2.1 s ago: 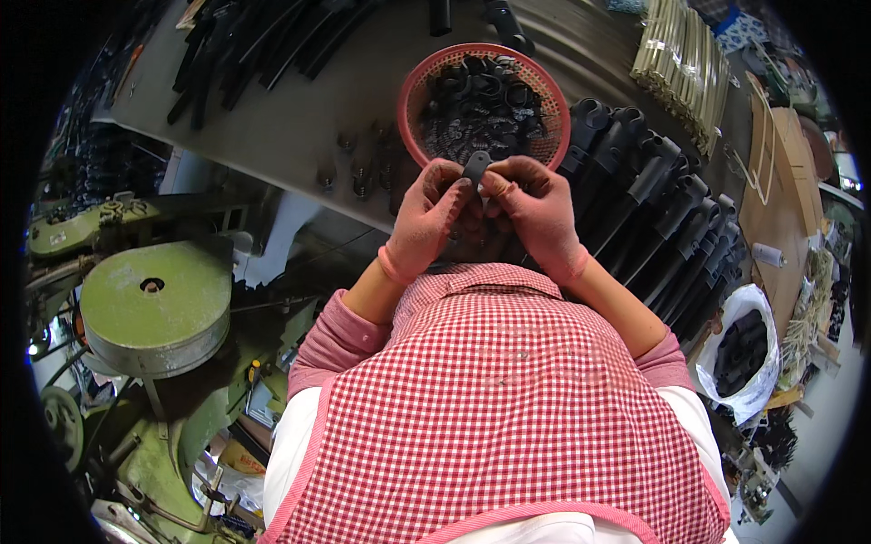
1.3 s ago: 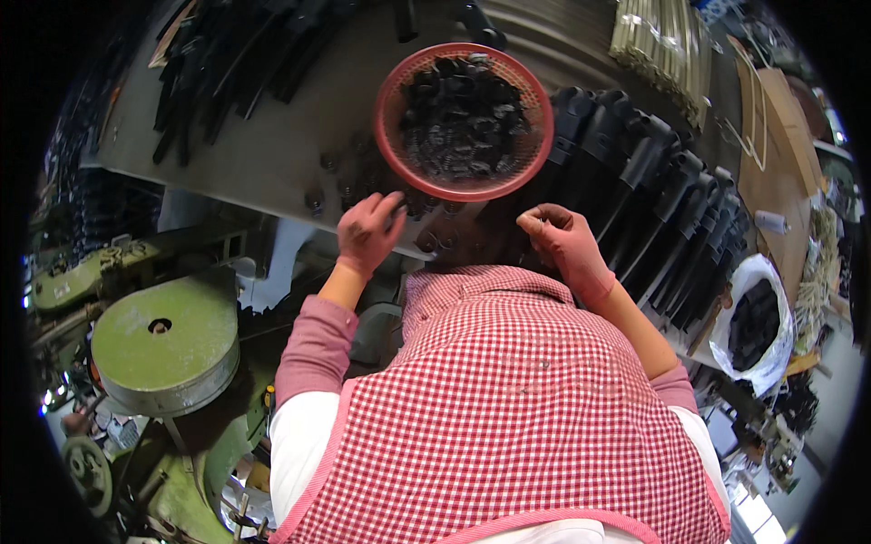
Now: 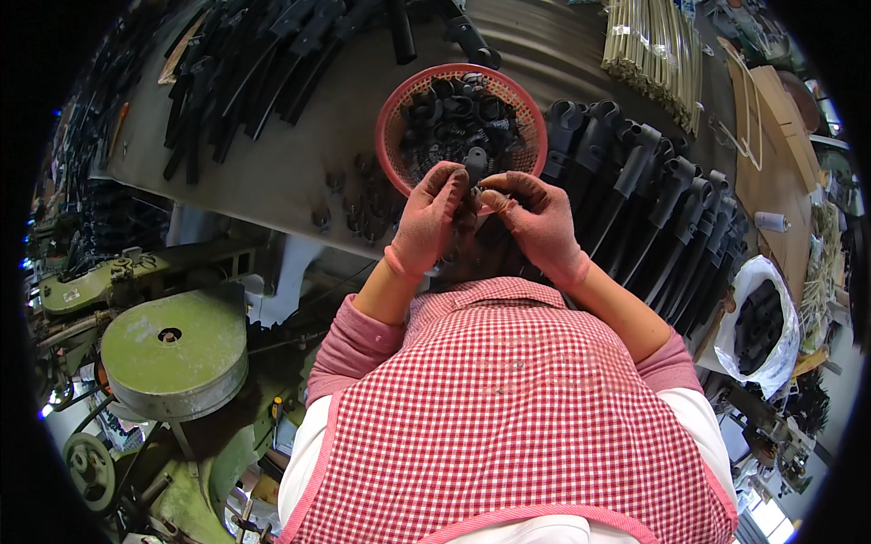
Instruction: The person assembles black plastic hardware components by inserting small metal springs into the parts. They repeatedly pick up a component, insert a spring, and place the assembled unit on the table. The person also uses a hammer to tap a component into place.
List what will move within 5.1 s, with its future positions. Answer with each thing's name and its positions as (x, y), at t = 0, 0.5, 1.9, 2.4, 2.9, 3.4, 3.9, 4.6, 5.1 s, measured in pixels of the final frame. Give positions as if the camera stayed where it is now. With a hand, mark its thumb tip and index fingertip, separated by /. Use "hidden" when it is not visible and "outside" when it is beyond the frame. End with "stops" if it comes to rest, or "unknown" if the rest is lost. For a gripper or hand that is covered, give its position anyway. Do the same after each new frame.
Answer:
small black plastic clip: (475, 167) (473, 196) hidden hidden hidden hidden hidden hidden hidden
small black plastic clip: hidden hidden (441, 134) (532, 196) (673, 237) (613, 235) (413, 459) (343, 494) (325, 497)
black tube with grey socket head: (616, 201) (616, 201) (616, 201) (616, 201) (609, 193) (576, 360) (407, 502) (364, 512) (351, 521)
left hand: (462, 173)/(472, 170) (453, 203)/(463, 201) (437, 140)/(445, 142) (523, 203)/(526, 201) (598, 223)/(593, 184) (557, 375)/(540, 342) (428, 480)/(379, 486) (384, 497)/(344, 499) (364, 504)/(330, 510)
right hand: (488, 194)/(483, 183) (480, 209)/(475, 200) (509, 226)/(499, 217) (533, 214)/(530, 207) (659, 255)/(669, 241) (637, 218)/(618, 214) (413, 451)/(423, 453) (348, 492)/(350, 487) (325, 494)/(327, 488)

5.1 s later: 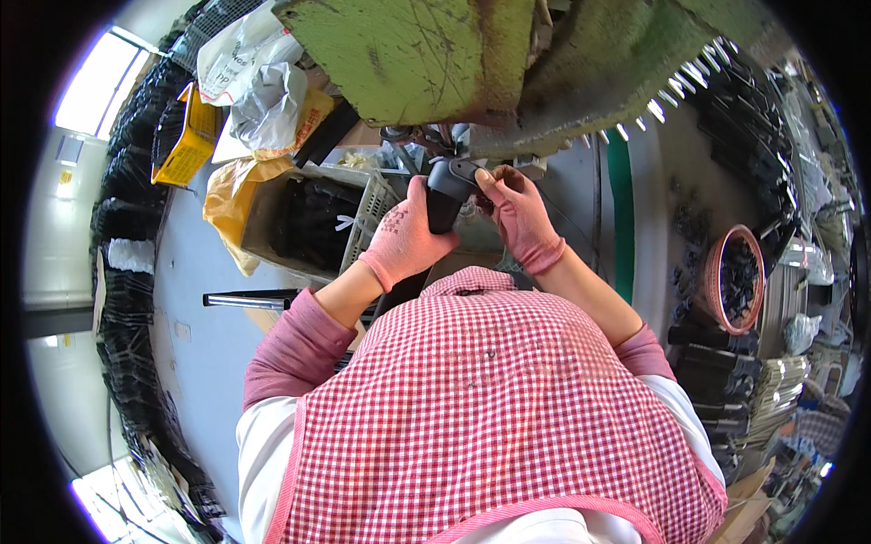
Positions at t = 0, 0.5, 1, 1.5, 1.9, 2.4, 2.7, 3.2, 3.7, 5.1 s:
black tube with grey socket head: (442, 211) (438, 208) (433, 219) (446, 215) (417, 220) (527, 242) (718, 130) (697, 169) stops
black tube with grey socket head: hidden hidden hidden hidden hidden hidden hidden (715, 357) (692, 302) (549, 244)
left hand: (452, 232)/(422, 179) (450, 231)/(422, 185) (452, 234)/(425, 193) (455, 235)/(427, 199) (423, 267)/(402, 208) (493, 300)/(505, 239) (528, 303)/(533, 275) (581, 301)/(586, 286) (662, 330)/(669, 301) (549, 275)/(543, 209)
right hand: (484, 173)/(489, 176) (481, 170)/(483, 169) (478, 173)/(483, 180) (479, 182)/(482, 187) (469, 175)/(475, 187) (561, 232)/(557, 231) (743, 150)/(738, 155) (708, 342)/(713, 367) (679, 317)/(677, 319) (621, 263)/(616, 249)

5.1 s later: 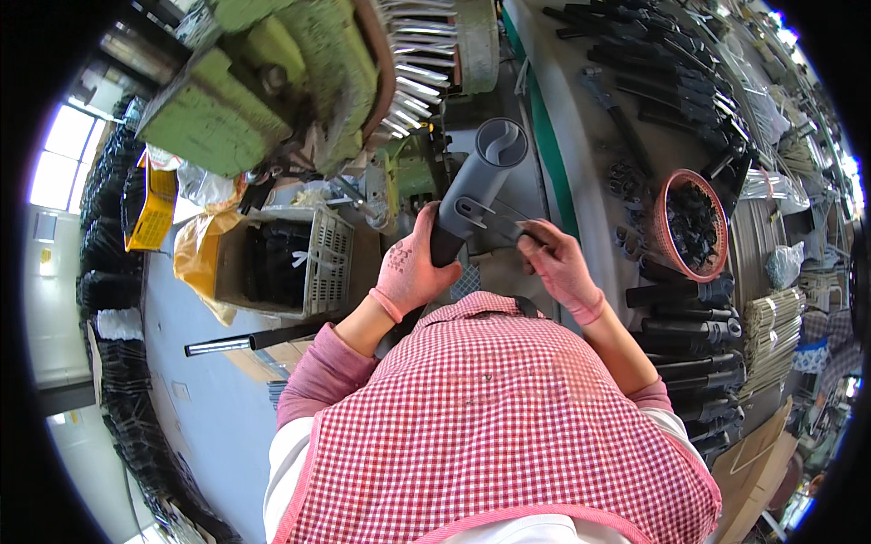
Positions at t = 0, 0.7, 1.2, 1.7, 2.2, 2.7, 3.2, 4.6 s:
black tube with grey socket head: (448, 234) (348, 228) (354, 229) (358, 228) (325, 234) (523, 210) hidden hidden
small black plastic clip: (506, 223) (360, 191) (366, 191) (367, 193) (350, 185) (556, 178) hidden hidden
left hand: (455, 264)/(435, 203) (362, 247)/(322, 203) (367, 251)/(337, 218) (370, 250)/(343, 224) (343, 246)/(319, 210) (467, 262)/(464, 236) (478, 287)/(470, 280) (465, 272)/(463, 261)
right hand: (523, 234)/(518, 223) (382, 189)/(387, 188) (377, 190)/(382, 195) (380, 190)/(385, 193) (369, 189)/(384, 195) (510, 204)/(512, 207) (633, 109)/(641, 109) (664, 290)/(685, 298)

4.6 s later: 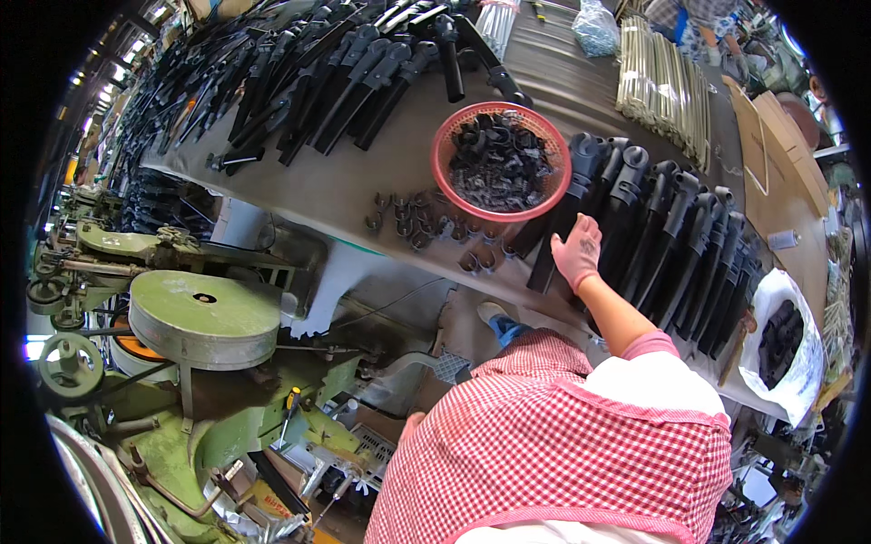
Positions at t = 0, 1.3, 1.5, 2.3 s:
black tube with grey socket head: (562, 218) (432, 293) (412, 320) (408, 423)
left hand: (430, 421)/(422, 412) (447, 347)/(424, 330) (432, 367)/(401, 358) (426, 450)/(373, 434)
right hand: (551, 236)/(573, 213) (509, 260)/(508, 242) (510, 263)/(510, 251) (335, 330)/(326, 316)

